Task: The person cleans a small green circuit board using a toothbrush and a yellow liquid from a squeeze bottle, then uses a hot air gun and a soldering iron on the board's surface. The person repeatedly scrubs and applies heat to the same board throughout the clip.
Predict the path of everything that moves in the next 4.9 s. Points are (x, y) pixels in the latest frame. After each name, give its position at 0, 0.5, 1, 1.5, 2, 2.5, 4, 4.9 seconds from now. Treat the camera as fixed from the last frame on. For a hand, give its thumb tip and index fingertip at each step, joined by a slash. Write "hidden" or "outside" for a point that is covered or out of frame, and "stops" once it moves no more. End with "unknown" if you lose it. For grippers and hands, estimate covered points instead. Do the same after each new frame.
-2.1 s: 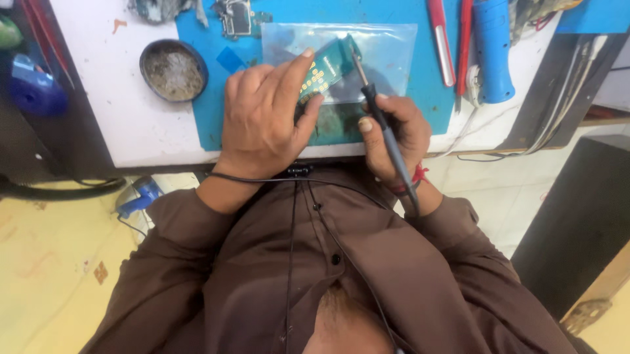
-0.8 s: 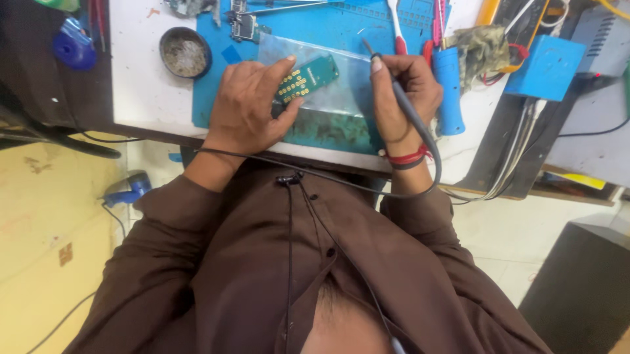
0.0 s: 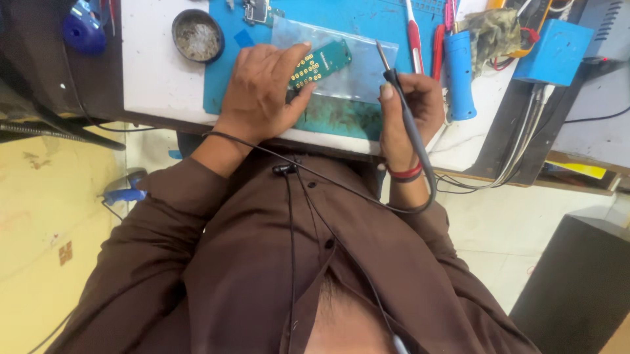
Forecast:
grey-handled soldering iron: (403, 105) (418, 146) (402, 152) (444, 158) (394, 134) (373, 119) stops
left hand: (309, 82)/(306, 43) (310, 79)/(307, 38) (313, 82)/(310, 41) (315, 82)/(312, 44) (313, 80)/(311, 40) (317, 81)/(313, 40) (322, 80)/(317, 37) (323, 80)/(317, 38)
right hand: (389, 83)/(401, 75) (408, 116)/(414, 112) (402, 145)/(394, 134) (432, 129)/(429, 136) (376, 117)/(386, 109) (354, 101)/(364, 97) stops

